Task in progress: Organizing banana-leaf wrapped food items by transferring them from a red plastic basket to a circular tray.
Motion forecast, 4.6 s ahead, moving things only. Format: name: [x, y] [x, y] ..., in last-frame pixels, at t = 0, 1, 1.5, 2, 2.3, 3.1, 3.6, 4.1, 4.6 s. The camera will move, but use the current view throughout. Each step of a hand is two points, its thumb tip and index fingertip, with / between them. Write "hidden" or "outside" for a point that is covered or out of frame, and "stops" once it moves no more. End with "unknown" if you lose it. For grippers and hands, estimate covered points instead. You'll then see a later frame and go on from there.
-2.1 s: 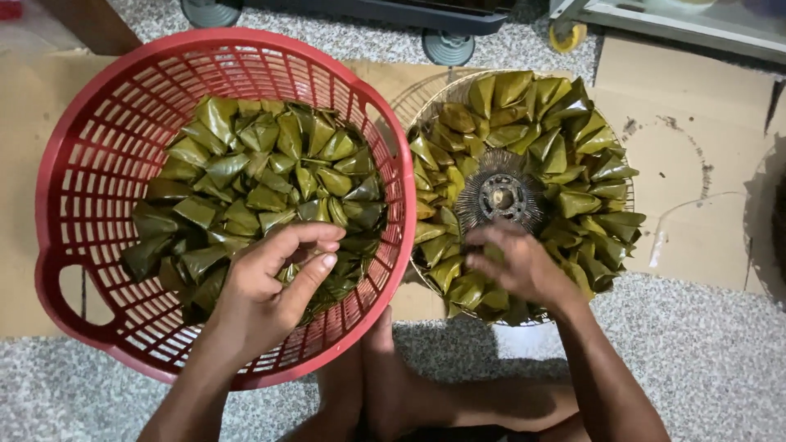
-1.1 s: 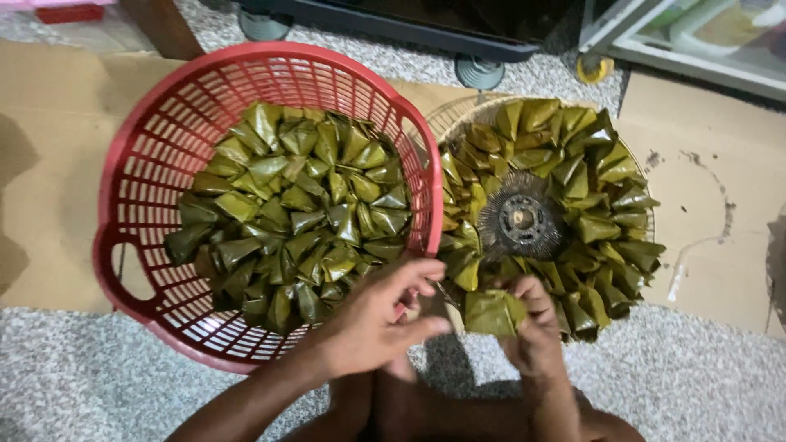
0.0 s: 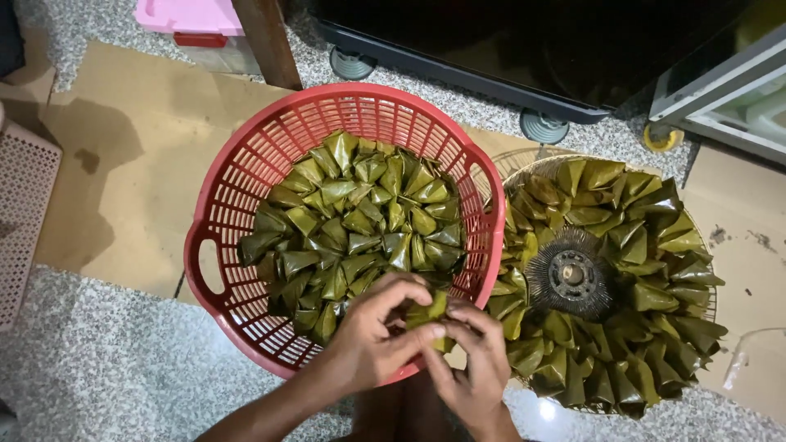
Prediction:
banana-leaf wrapped packet: [426, 314] [417, 155] [413, 151] [413, 160] stops
banana-leaf wrapped packet: hidden hidden hidden hidden hidden [540, 346] [537, 344] [524, 348] [579, 336]
left hand: [437, 332]/[434, 314] [418, 157]/[418, 126] [412, 145]/[418, 138] [413, 157]/[413, 137] [399, 189]/[400, 165] [439, 286]/[444, 249] [470, 311]/[478, 277] [484, 319]/[491, 288] [482, 332]/[496, 309]
right hand: [422, 339]/[443, 321] [527, 382]/[546, 369] [568, 323]/[582, 314] [544, 246]/[549, 236] [509, 225]/[518, 203] [537, 373]/[542, 324] [559, 350]/[523, 321] [540, 355]/[516, 336] [556, 355]/[572, 320]

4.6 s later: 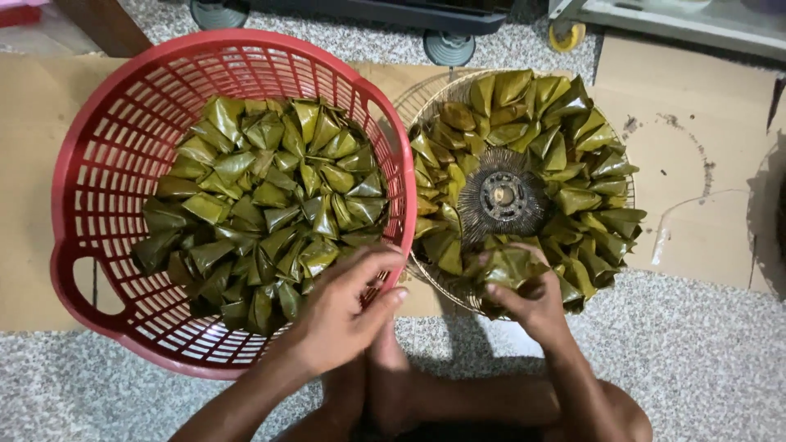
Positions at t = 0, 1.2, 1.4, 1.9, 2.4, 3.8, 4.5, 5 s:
banana-leaf wrapped packet: [507, 266] [401, 294] [403, 291] [414, 301] [424, 298] [281, 102] [269, 100] [285, 114]
left hand: [397, 293]/[406, 266] [378, 289]/[388, 285] [393, 313]/[395, 282] [393, 320]/[399, 291] [390, 328]/[404, 308] [283, 110]/[290, 85] [283, 97]/[279, 89] [318, 188]/[323, 168]
right hand: [489, 291]/[499, 253] [396, 341]/[417, 271] [401, 342]/[423, 271] [407, 328]/[440, 269] [407, 332]/[448, 270] [482, 320]/[485, 302] [512, 273]/[521, 255] [506, 270]/[488, 237]

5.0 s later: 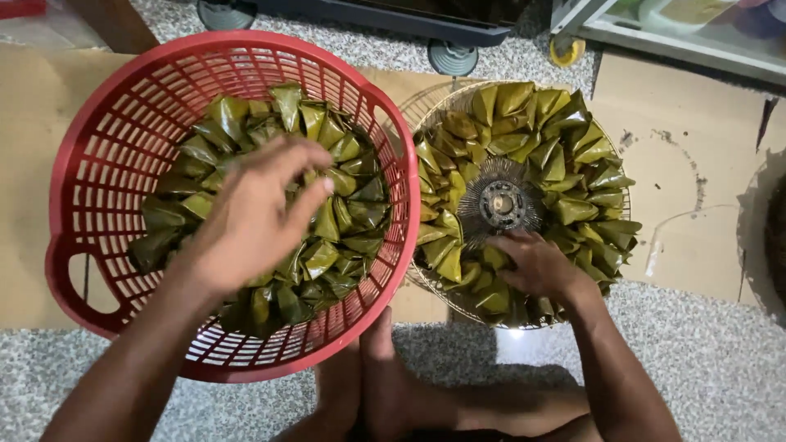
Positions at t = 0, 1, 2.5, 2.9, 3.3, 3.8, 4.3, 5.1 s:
banana-leaf wrapped packet: [491, 298] [493, 296] [374, 279] [368, 275] [355, 279] [346, 287] [318, 250] [257, 101]
left hand: [322, 184]/[328, 164] [392, 298]/[407, 271] [362, 303]/[355, 292] [350, 300]/[350, 291] [357, 298]/[336, 231] [342, 304]/[347, 285] [317, 258]/[316, 246] [267, 110]/[246, 89]
right hand: [502, 272]/[485, 240] [509, 302]/[484, 279] [384, 318]/[384, 269] [362, 312]/[379, 282] [360, 316]/[375, 275] [364, 311]/[372, 276] [393, 319]/[383, 271] [494, 324]/[486, 301]

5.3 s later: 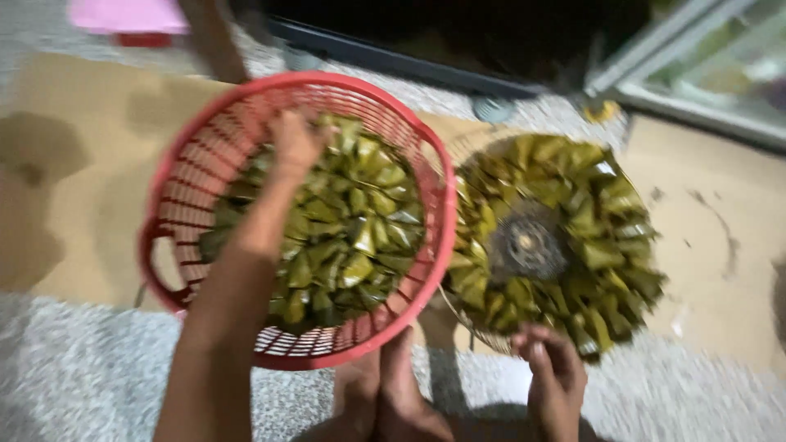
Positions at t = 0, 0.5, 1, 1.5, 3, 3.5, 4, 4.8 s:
banana-leaf wrapped packet: [319, 126] [319, 124] [299, 147] stops
banana-leaf wrapped packet: hidden [527, 292] [528, 301] [540, 288] [305, 222] [340, 194] [349, 190] [346, 193]
left hand: [339, 127]/[315, 122] [336, 130]/[320, 122] [339, 186]/[334, 170] [417, 305]/[428, 270] [300, 213]/[304, 203] [339, 202]/[344, 206] [351, 201]/[351, 186] [343, 207]/[351, 196]
right hand: [535, 350]/[533, 334] [528, 315]/[533, 281] [531, 319]/[521, 295] [551, 317]/[553, 270] [497, 328]/[526, 293] [527, 343]/[548, 319] [531, 340]/[551, 322] [550, 325]/[562, 311]

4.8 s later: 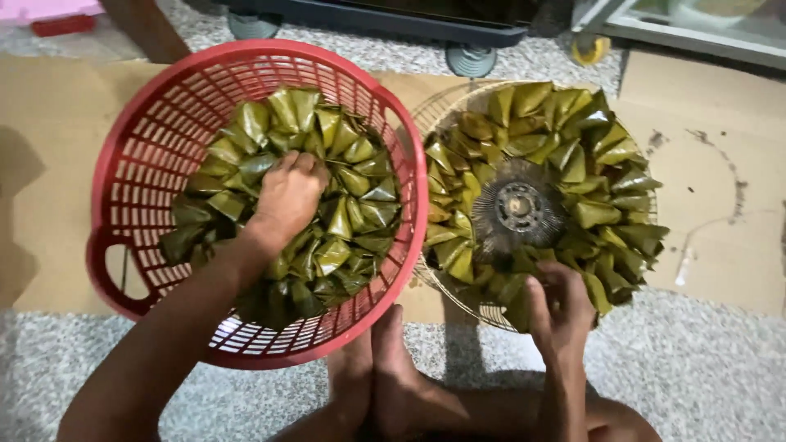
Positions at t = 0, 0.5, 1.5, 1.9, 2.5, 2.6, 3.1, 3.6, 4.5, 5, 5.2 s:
banana-leaf wrapped packet: [309, 172] [302, 174] [240, 201] stops
banana-leaf wrapped packet: hidden hidden [440, 271] [454, 266] [399, 303] [389, 307] [342, 335] [327, 294] [291, 268] [256, 227] [282, 215]
left hand: [308, 187]/[316, 174] [313, 186]/[304, 167] [274, 241]/[275, 219] [301, 256]/[301, 231] [384, 332]/[393, 312] [371, 329]/[375, 322] [350, 316]/[340, 315] [350, 313]/[354, 277] [304, 264]/[321, 247] [265, 220]/[279, 209] [290, 218]/[301, 188]
right hand: [531, 285]/[543, 269] [473, 273]/[479, 254] [445, 287]/[441, 259] [445, 281]/[445, 252] [398, 315]/[414, 270] [394, 319]/[404, 282] [360, 343]/[361, 313] [362, 298]/[374, 268] [549, 310]/[541, 298] [535, 302]/[533, 294] [535, 307]/[528, 296]

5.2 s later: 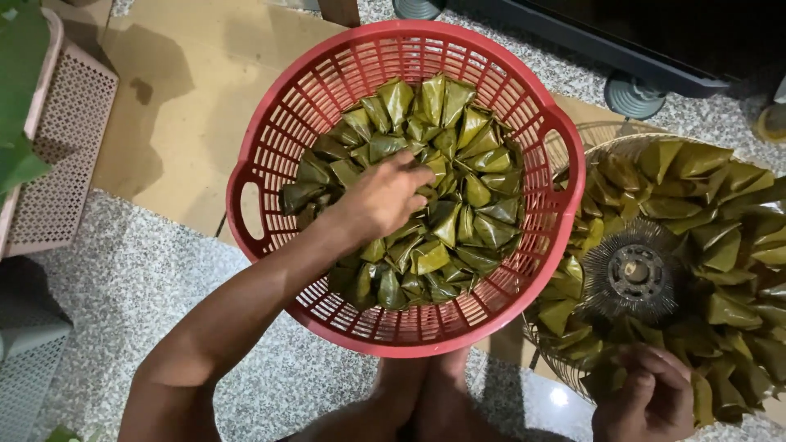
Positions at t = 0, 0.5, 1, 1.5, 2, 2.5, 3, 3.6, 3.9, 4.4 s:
banana-leaf wrapped packet: [421, 192] [447, 190] [444, 191] [446, 181] [426, 198] stops
banana-leaf wrapped packet: hidden hidden hidden hidden [564, 306] [601, 339] [513, 320] [492, 276] [465, 238] [364, 175]
left hand: [414, 195]/[430, 170] [429, 191]/[444, 192] [410, 193]/[441, 188] [441, 189]/[450, 183] [411, 190]/[413, 172] [461, 293]/[472, 272] [504, 341]/[513, 303] [468, 301]/[477, 266] [441, 266]/[450, 229] [356, 178]/[365, 157]
right hand: [641, 377]/[638, 363] [643, 370]/[637, 358] [636, 367]/[632, 356] [599, 324]/[611, 315] [531, 300]/[565, 312] [623, 354]/[605, 328] [522, 353]/[542, 316] [479, 299]/[520, 275] [469, 277]/[497, 243] [603, 350]/[618, 339]

